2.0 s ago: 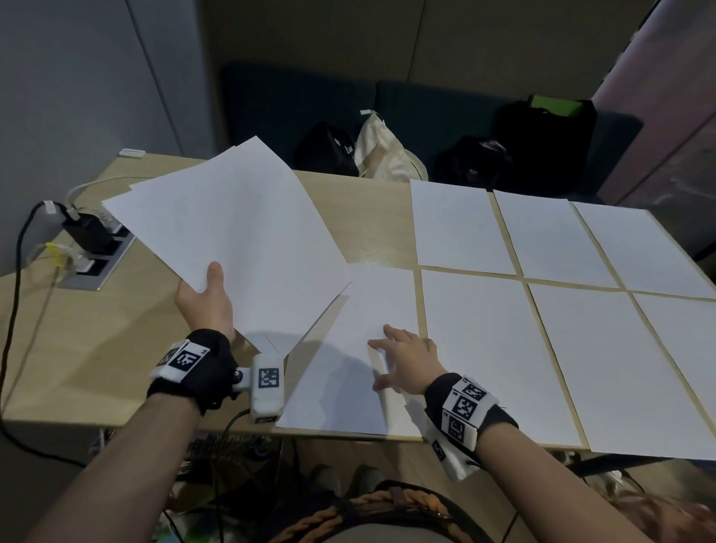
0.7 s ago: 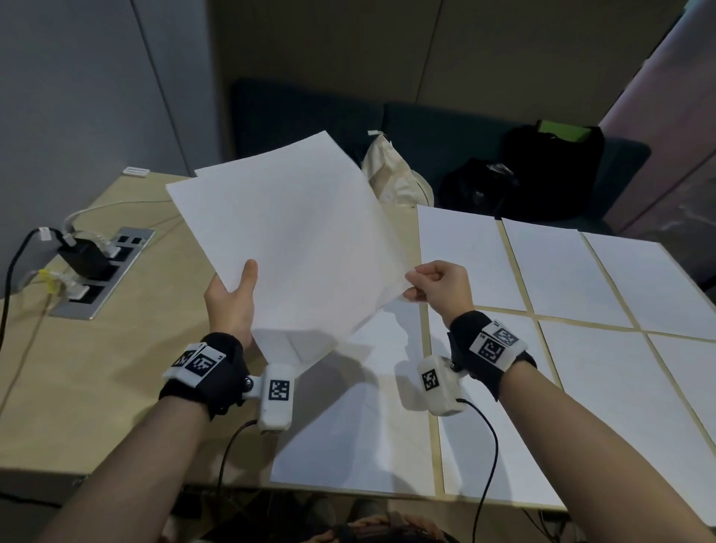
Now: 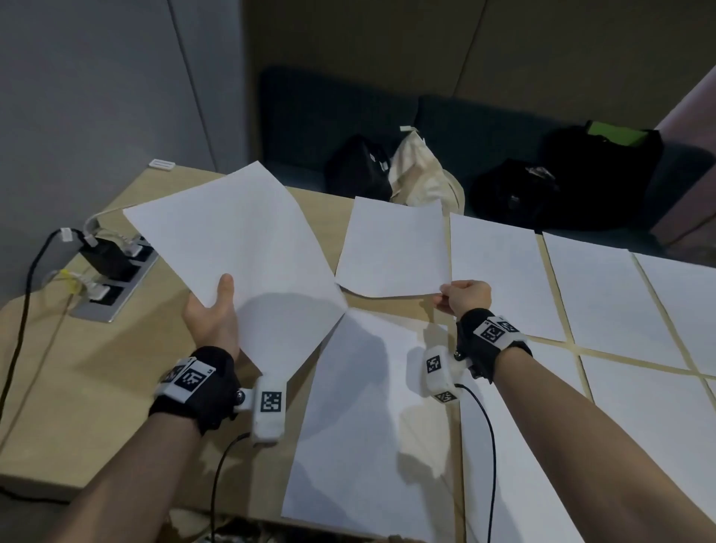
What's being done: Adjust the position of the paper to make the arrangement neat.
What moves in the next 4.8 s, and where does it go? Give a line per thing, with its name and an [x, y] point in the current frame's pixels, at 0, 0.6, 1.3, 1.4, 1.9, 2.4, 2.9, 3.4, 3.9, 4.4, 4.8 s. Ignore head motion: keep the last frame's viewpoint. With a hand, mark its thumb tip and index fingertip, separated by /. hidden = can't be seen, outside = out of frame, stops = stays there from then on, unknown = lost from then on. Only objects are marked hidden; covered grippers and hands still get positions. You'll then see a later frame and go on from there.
white paper sheet: [396, 249] [394, 257] [395, 252] [395, 252] [395, 254] [396, 254] [404, 271] stops
white paper sheet: [248, 257] [235, 248] [238, 253] [242, 255] [240, 256] [241, 252] [281, 235] [293, 281] [301, 333] [297, 342] [290, 343]
left hand: [225, 275]/[218, 271] [209, 267]/[204, 262] [212, 272]/[207, 268] [214, 274]/[209, 270] [210, 275]/[204, 272] [211, 272]/[207, 266] [235, 255]/[234, 249] [233, 301]/[243, 297] [218, 307]/[221, 334] [225, 347]/[234, 365] [198, 341]/[191, 329]
right hand: [443, 291]/[447, 289] [442, 301]/[450, 297] [407, 318]/[393, 316] [412, 319]/[391, 314] [411, 319]/[392, 313] [405, 313]/[393, 300] [363, 264]/[360, 269] [371, 300]/[381, 315] [389, 308]/[389, 322] [363, 306]/[360, 312] [378, 297]/[377, 304]

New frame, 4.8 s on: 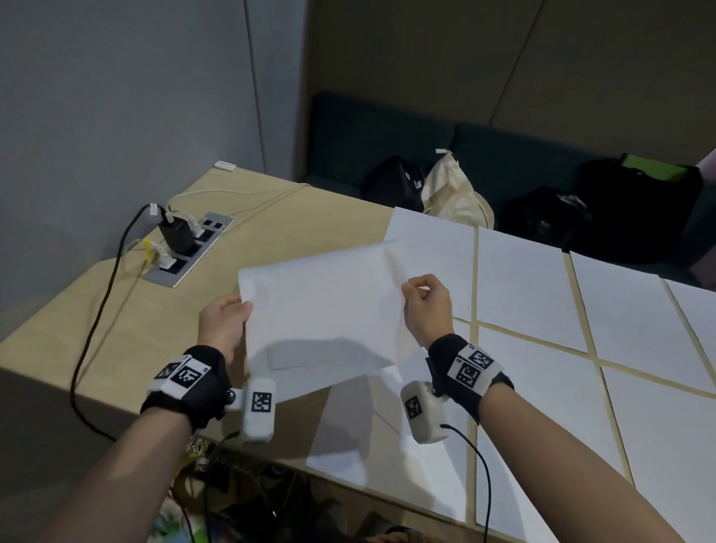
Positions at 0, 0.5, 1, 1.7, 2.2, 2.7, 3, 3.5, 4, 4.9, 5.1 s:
white paper sheet: [327, 317] [362, 285] [359, 276] [381, 243] [380, 242] [374, 248] [354, 250] [324, 227] [324, 238] [329, 235] [331, 237]
white paper sheet: hidden [247, 343] [232, 352] [255, 360] [256, 358] [258, 357] [276, 355] stops
left hand: [248, 306]/[242, 298] [188, 317]/[181, 301] [285, 370]/[268, 326] [299, 378]/[285, 331] [299, 377]/[286, 330] [301, 365]/[286, 326] [276, 272]/[293, 297] [278, 273]/[268, 263] [266, 264]/[264, 254] stops
right hand: [408, 283]/[407, 289] [420, 271]/[418, 276] [415, 258]/[411, 261] [441, 236]/[439, 236] [440, 233]/[437, 234] [432, 236]/[430, 236] [416, 234]/[414, 235] [373, 249]/[386, 240] [367, 276]/[365, 270] [351, 281]/[361, 281] [358, 285]/[361, 287]

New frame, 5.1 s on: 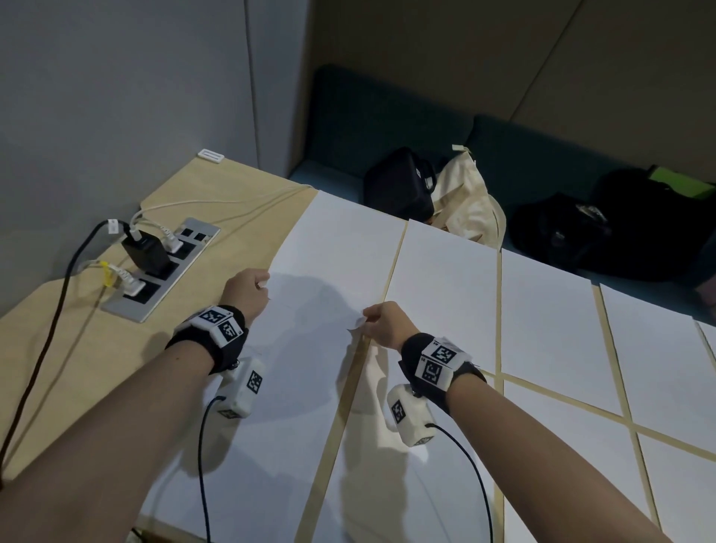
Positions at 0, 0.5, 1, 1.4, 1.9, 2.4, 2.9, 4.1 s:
white paper sheet: [268, 420] [268, 420] [268, 420] [268, 420] [268, 420] [255, 406] [254, 411] [253, 412]
left hand: [258, 288]/[261, 273] [260, 285]/[261, 269] [271, 293]/[284, 298] [269, 293]/[279, 297] [288, 311]/[290, 287] [304, 396]/[299, 353] [305, 419]/[301, 370] [304, 422]/[298, 371]
right hand: [368, 325]/[369, 324] [361, 321]/[363, 303] [374, 323]/[354, 320] [373, 324]/[357, 320] [374, 332]/[355, 318] [375, 393]/[363, 372] [375, 455]/[375, 407] [372, 455]/[375, 406]

